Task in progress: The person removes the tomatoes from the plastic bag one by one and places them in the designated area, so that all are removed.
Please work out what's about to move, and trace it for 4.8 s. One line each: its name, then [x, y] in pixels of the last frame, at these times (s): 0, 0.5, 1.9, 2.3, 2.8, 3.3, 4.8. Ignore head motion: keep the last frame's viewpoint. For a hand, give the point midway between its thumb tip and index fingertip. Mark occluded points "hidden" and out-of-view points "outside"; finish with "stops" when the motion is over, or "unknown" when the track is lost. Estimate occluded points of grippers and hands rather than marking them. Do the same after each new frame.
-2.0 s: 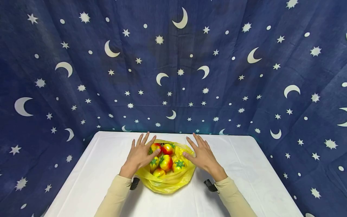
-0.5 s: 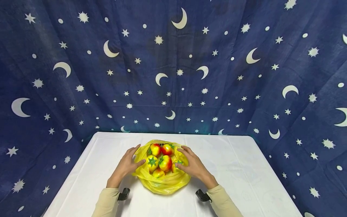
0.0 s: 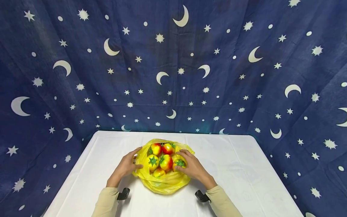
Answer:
yellow-red tomato: [179, 163] [179, 165] [181, 159] [184, 155] [189, 146] [196, 141] [201, 137]
right hand: [176, 161] [176, 165] [177, 161] [181, 155] [188, 147] [195, 140] [201, 137]

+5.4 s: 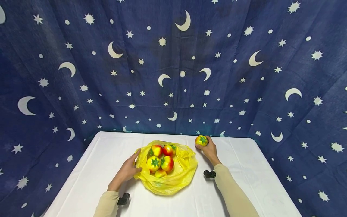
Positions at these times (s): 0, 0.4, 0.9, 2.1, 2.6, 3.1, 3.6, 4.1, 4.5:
right hand: [203, 141] [202, 141] [202, 142] [201, 137] [197, 140] [190, 146] [180, 156] [173, 160] [169, 161]

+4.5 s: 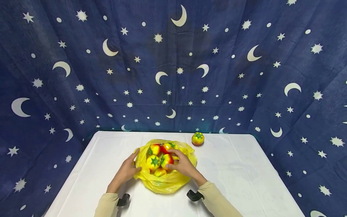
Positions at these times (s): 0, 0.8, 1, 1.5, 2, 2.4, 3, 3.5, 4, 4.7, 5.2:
yellow-red tomato: [166, 162] [166, 161] [167, 162] [169, 163] [170, 159] [171, 159] [180, 153] [187, 149] [193, 145] [203, 141] [205, 140]
right hand: [167, 159] [165, 161] [164, 162] [168, 163] [169, 160] [171, 158] [180, 152] [187, 148] [194, 145] [203, 141] [206, 139]

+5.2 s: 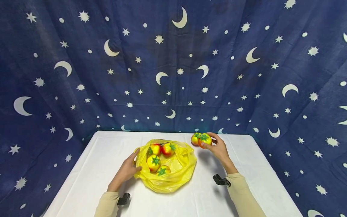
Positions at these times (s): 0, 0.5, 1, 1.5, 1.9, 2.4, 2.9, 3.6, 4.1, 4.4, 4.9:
yellow-red tomato: [205, 140] [207, 140] [208, 138] [210, 137] [211, 137] [211, 139] stops
right hand: [206, 139] [208, 139] [209, 137] [212, 135] [213, 135] [212, 137] [213, 138] [212, 138] [215, 138] [217, 138] [218, 134]

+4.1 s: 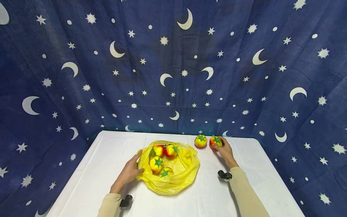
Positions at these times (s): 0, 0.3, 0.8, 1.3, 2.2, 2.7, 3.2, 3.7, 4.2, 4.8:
right hand: [218, 141] [221, 141] [222, 136] [217, 134] [201, 141] [191, 148] [181, 155] [172, 163] [168, 169] [166, 175]

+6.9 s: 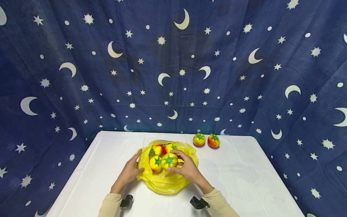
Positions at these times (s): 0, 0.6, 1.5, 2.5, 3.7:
yellow-red tomato: [170, 162] [177, 157] [189, 153] [208, 143] [225, 140]
right hand: [170, 161] [178, 156] [191, 152] [210, 142] [228, 139]

